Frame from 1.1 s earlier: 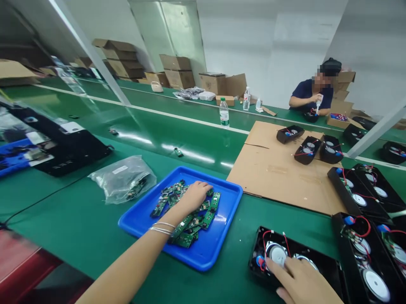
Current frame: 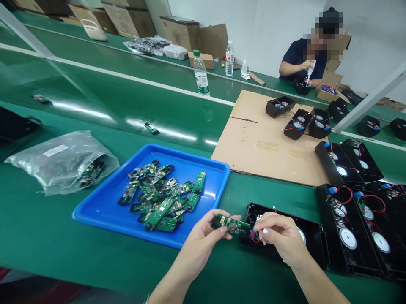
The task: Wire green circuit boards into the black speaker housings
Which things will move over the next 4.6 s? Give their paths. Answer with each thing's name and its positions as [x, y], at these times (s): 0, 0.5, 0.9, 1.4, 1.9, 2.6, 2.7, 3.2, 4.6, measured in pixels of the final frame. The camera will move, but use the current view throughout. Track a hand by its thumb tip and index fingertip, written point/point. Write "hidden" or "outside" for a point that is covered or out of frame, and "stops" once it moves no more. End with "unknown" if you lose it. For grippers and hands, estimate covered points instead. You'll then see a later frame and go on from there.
green circuit board: [232, 225] [235, 227] [238, 231] [239, 230] [241, 246] [261, 259] [264, 261] [271, 248] [270, 248]
left hand: [232, 223]/[230, 218] [235, 232]/[221, 239] [236, 237]/[231, 243] [238, 238]/[228, 246] [241, 251]/[233, 239] unknown
right hand: [257, 231]/[253, 234] [248, 228]/[246, 247] [249, 228]/[248, 251] [249, 228]/[247, 247] [261, 248]/[251, 247] [290, 243]/[281, 248] [289, 242]/[279, 246] [280, 248]/[282, 263] [281, 224]/[278, 219]

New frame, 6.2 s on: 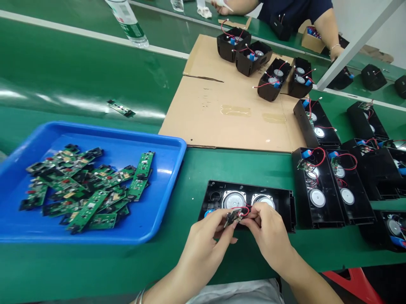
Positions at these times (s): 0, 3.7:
black speaker housing: [247, 207] [340, 123]
right hand: [244, 214]/[247, 220] [340, 120]/[346, 117]

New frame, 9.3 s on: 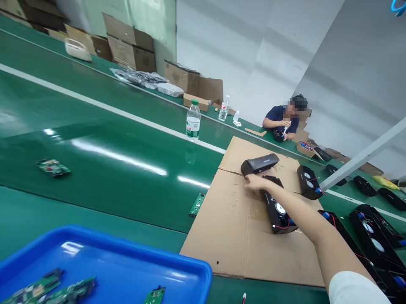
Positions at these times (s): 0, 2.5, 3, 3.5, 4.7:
green circuit board: [197, 204] [197, 204] [194, 199] outside hidden
right hand: [244, 181]/[245, 177] [195, 202]/[189, 189] [184, 197]/[189, 195] outside outside

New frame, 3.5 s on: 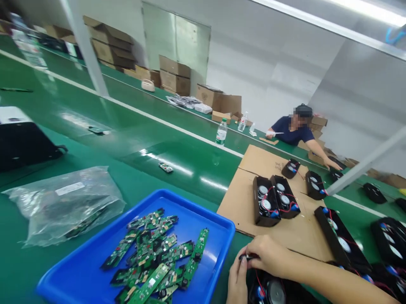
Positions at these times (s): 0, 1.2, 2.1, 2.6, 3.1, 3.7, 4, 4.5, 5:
green circuit board: [246, 257] outside outside outside outside outside outside outside outside
right hand: [243, 262]/[241, 260] outside outside outside outside outside outside outside outside

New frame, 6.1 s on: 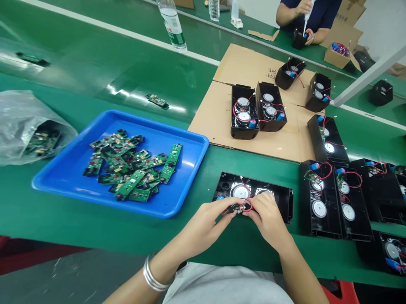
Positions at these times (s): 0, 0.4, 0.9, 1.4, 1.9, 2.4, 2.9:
green circuit board: [236, 208] [232, 207] [229, 207] [241, 202] [245, 201] [246, 202] [248, 203]
left hand: [234, 211]/[248, 204] [230, 212]/[237, 202] [228, 209]/[230, 200] [241, 205]/[241, 189] [245, 204]/[248, 190] [248, 205]/[255, 198] [251, 209]/[253, 200]
right hand: [245, 209]/[243, 207] [244, 204]/[240, 200] [246, 187]/[243, 191] [255, 206]/[249, 210] [255, 205]/[251, 213] [255, 205]/[252, 208] [253, 207]/[254, 195]

